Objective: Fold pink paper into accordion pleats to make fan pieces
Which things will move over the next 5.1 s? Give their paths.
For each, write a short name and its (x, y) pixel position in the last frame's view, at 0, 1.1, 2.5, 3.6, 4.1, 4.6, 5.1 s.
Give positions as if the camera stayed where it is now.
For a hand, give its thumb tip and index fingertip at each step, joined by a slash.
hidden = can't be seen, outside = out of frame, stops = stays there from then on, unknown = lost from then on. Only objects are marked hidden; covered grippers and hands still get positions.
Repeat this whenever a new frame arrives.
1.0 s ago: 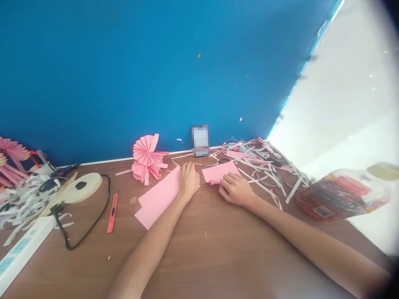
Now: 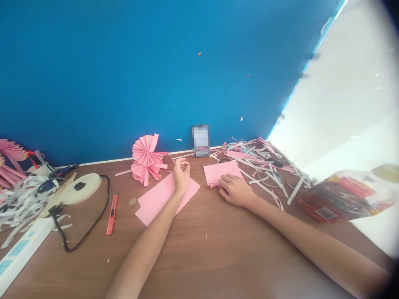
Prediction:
left hand: (188, 166)/(186, 160) (219, 183)/(217, 183) (211, 180)/(209, 182) (212, 181)/(212, 183) (213, 183)/(213, 184) (210, 181)/(214, 177) (208, 180)/(216, 174)
right hand: (221, 186)/(223, 189) (224, 181)/(225, 184) (221, 181)/(224, 184) (222, 182)/(222, 185) (220, 183)/(221, 186) (225, 180)/(224, 182) (226, 177)/(223, 178)

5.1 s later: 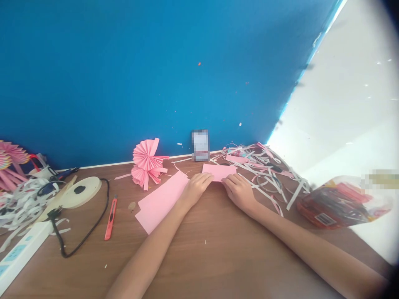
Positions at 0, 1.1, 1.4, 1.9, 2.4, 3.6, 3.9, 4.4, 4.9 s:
small pleated pink paper: (219, 173) (207, 173) (210, 173) stops
left hand: (208, 184)/(215, 178) (204, 180)/(206, 182) (206, 182)/(210, 180) (207, 185)/(216, 180) (213, 187)/(215, 183) (214, 190)/(217, 187) (214, 188)/(217, 187) stops
right hand: (225, 182)/(223, 182) (225, 183)/(219, 177) (229, 183)/(220, 175) (222, 187)/(217, 184) (219, 188)/(218, 187) stops

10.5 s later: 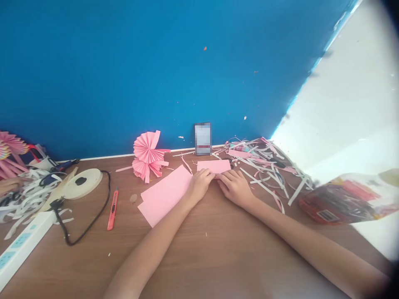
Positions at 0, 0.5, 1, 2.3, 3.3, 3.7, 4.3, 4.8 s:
small pleated pink paper: (214, 168) (218, 172) (218, 172) (218, 172) (218, 172) (218, 172) (219, 172) (221, 176)
left hand: (214, 179)/(217, 178) (218, 181)/(219, 177) (204, 171)/(204, 167) (191, 173)/(197, 166) (191, 177)/(195, 163) (196, 173)/(204, 168) (214, 178)/(218, 171) (213, 176)/(219, 169)
right hand: (222, 182)/(218, 179) (227, 178)/(224, 177) (228, 179)/(226, 179) (227, 178)/(226, 179) (226, 178)/(226, 179) (226, 178)/(226, 179) (227, 180)/(224, 179) (228, 182)/(227, 183)

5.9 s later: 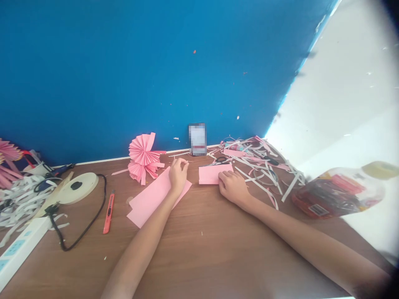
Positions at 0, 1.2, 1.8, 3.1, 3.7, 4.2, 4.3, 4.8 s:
small pleated pink paper: (214, 174) (207, 169) stops
left hand: (187, 164)/(187, 164) (205, 179)/(207, 177) (204, 178)/(207, 178) (204, 179)/(205, 182) (203, 180)/(205, 182) (205, 180)/(208, 178) (205, 180)/(207, 179) (206, 177)/(205, 175)
right hand: (223, 181)/(222, 183) (220, 178)/(218, 176) (220, 176)/(219, 177) (220, 182)/(210, 180) (217, 184)/(209, 180) (216, 185)/(209, 181) (217, 184)/(210, 181) (220, 184)/(215, 183)

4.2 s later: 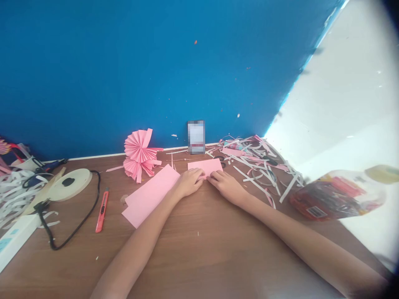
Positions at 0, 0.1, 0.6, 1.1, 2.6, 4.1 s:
left hand: (203, 179)/(205, 177) (203, 179)/(204, 177) (204, 176)/(203, 174) (203, 176)/(202, 179) (201, 173)/(199, 178) (202, 174)/(208, 166)
right hand: (214, 184)/(207, 180) (214, 184)/(207, 180) (218, 184)/(213, 182) (220, 182)/(219, 182) (218, 180)/(217, 183) (220, 178)/(212, 173)

